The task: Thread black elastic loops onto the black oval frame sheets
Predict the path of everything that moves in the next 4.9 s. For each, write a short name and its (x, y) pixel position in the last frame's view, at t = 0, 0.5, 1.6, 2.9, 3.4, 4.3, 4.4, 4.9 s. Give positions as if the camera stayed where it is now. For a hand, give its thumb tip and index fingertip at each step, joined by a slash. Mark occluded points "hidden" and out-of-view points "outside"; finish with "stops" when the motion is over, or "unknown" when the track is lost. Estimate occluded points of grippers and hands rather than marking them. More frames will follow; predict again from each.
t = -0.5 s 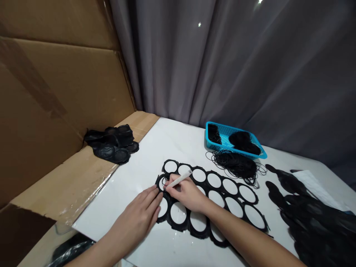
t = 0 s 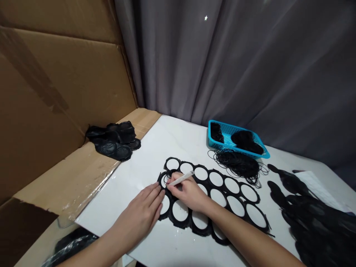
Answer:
white pen-like pick tool: (181, 179) (203, 151) (199, 184) (249, 174) (224, 186) (219, 190) (219, 191) (216, 202)
black rubber sheet with oval holes: (203, 200) (203, 197) (203, 197) (209, 196) (199, 191) (205, 193) stops
bunch of thin black elastic loops: (167, 179) (191, 148) (182, 183) (223, 172) (206, 184) (202, 184) (201, 184) (200, 186)
left hand: (162, 204)/(167, 192) (160, 203)/(166, 192) (170, 215)/(184, 198) (174, 178)/(174, 176) (167, 154)/(171, 158) (186, 212)/(201, 199) stops
right hand: (170, 185)/(175, 189) (194, 153)/(193, 157) (186, 188)/(193, 195) (234, 171)/(239, 173) (207, 187)/(215, 195) (204, 192)/(210, 199) (203, 192)/(210, 199) (203, 199)/(206, 207)

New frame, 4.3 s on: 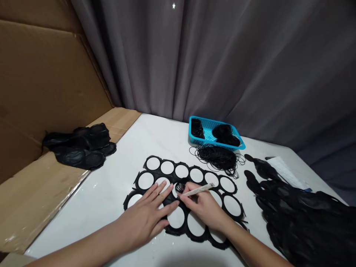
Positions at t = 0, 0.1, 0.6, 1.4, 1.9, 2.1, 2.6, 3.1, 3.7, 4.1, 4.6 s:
white pen-like pick tool: (197, 191) (197, 192) (194, 203) (263, 186) (268, 201) (259, 203) (229, 229) (205, 220) (199, 223) (198, 228) (197, 226)
bunch of thin black elastic loops: (180, 187) (179, 187) (179, 190) (234, 187) (244, 198) (232, 202) (210, 210) (188, 208) (184, 207) (177, 219) (176, 218)
left hand: (165, 219)/(180, 202) (165, 219)/(180, 202) (165, 218)/(180, 203) (159, 191)/(163, 171) (165, 192)/(168, 175) (183, 245)/(194, 224) outside/(198, 243) (170, 265)/(174, 236) (169, 264)/(174, 236) (165, 261)/(175, 236) (164, 261)/(175, 238)
right hand: (182, 195)/(188, 201) (181, 195)/(188, 202) (182, 203)/(184, 211) (237, 182)/(239, 184) (254, 196)/(256, 194) (242, 203)/(246, 205) (207, 229)/(213, 241) (187, 225)/(193, 234) (181, 228)/(185, 237) (181, 231)/(187, 243) (180, 230)/(184, 242)

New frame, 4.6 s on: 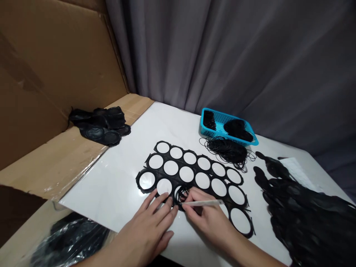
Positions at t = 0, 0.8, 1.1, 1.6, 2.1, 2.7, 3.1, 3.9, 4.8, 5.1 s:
white pen-like pick tool: (202, 203) (213, 163) (195, 167) (184, 183) (180, 191) (181, 189) (175, 205) (177, 159) (161, 183) (156, 210)
bunch of thin black elastic loops: (182, 194) (192, 169) (174, 172) (165, 184) (162, 188) (163, 187) (163, 189) (159, 169) (145, 180) (143, 182)
left hand: (169, 228)/(181, 210) (161, 222)/(168, 202) (155, 222)/(161, 202) (154, 223)/(161, 203) (153, 222)/(161, 204) (151, 221)/(161, 203) (151, 221)/(161, 204) (142, 218)/(145, 197) (140, 215)/(146, 195) (139, 215)/(146, 196)
right hand: (186, 205)/(189, 214) (195, 165)/(199, 170) (178, 166)/(184, 173) (166, 191)/(174, 197) (165, 196)/(171, 204) (166, 195)/(172, 203) (166, 204)/(165, 212) (160, 166)/(167, 170) (148, 189)/(153, 196) (149, 200)/(147, 207)

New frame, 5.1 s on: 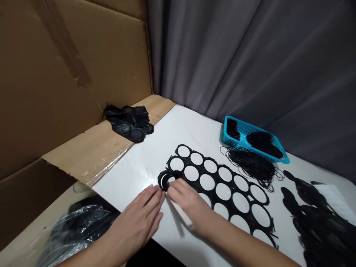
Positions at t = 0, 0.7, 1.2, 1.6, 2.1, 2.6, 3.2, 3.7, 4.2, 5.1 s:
white pen-like pick tool: (179, 210) (229, 132) (265, 171) (299, 154) (330, 184) (290, 194) (276, 203) (316, 186) (341, 208) (294, 227)
black rubber sheet with oval holes: (215, 190) (215, 190) (215, 190) (215, 190) (214, 182) (210, 180) stops
bunch of thin black elastic loops: (167, 180) (204, 134) (234, 179) (265, 157) hidden hidden hidden hidden hidden hidden
small bunch of thin black elastic loops: hidden hidden hidden hidden hidden hidden hidden (286, 180) (284, 193) (270, 203)
left hand: (162, 211)/(169, 195) (162, 209)/(169, 193) (180, 183)/(183, 177) (190, 185)/(188, 180) (213, 188)/(214, 186) (249, 208)/(260, 197) (247, 209)/(259, 196) (248, 209)/(260, 198) (252, 214)/(263, 209) (241, 225)/(267, 214)
right hand: (172, 199)/(171, 206) (207, 134)/(213, 140) (241, 172)/(247, 177) (272, 152)/(278, 156) (295, 173)/(295, 179) (268, 189)/(268, 191) (263, 193)/(258, 190) (311, 183)/(302, 184) (303, 194)/(298, 199) (269, 213)/(270, 219)

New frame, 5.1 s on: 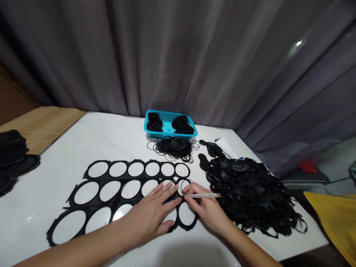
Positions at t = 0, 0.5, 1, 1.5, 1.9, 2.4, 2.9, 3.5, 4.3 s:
white pen-like pick tool: (201, 196) (228, 165) (219, 195) (208, 220) (199, 252) (226, 188) (201, 208) (191, 228) (190, 177)
small bunch of thin black elastic loops: (186, 186) (213, 163) (194, 202) (190, 209) (190, 208) (200, 195) (183, 208) (178, 218) (175, 192)
left hand: (171, 222)/(185, 198) (169, 221)/(182, 201) (168, 249)/(184, 228) (166, 248)/(184, 229) (164, 250)/(183, 229) (166, 253)/(184, 229) (150, 258)/(167, 230) outside/(167, 236) (158, 234)/(164, 204)
right hand: (187, 195)/(188, 201) (214, 162)/(213, 166) (199, 198)/(199, 201) (190, 221)/(196, 229) (196, 221)/(187, 220) (207, 188)/(210, 192) (178, 214)/(185, 220) (172, 231)/(174, 241) (173, 184)/(179, 188)

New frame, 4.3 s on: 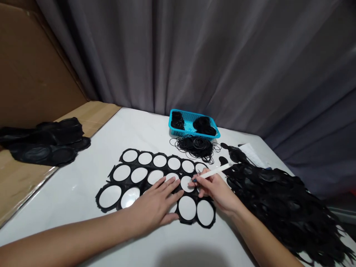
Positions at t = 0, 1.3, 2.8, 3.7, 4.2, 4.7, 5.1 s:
white pen-like pick tool: (213, 172) (230, 159) (202, 165) (213, 150) (185, 162) (183, 169) (231, 151)
small bunch of thin black elastic loops: (196, 183) (212, 162) (192, 164) (196, 155) (175, 162) (174, 162) (212, 156)
left hand: (178, 217)/(184, 193) (173, 217)/(184, 194) (182, 202)/(187, 183) (168, 188)/(173, 171) (166, 190)/(171, 171) stops
right hand: (196, 176)/(200, 181) (213, 157)/(217, 164) (188, 167)/(189, 172) (196, 151)/(199, 154) (172, 165)/(176, 169) (183, 162)/(183, 168) (212, 149)/(215, 154)

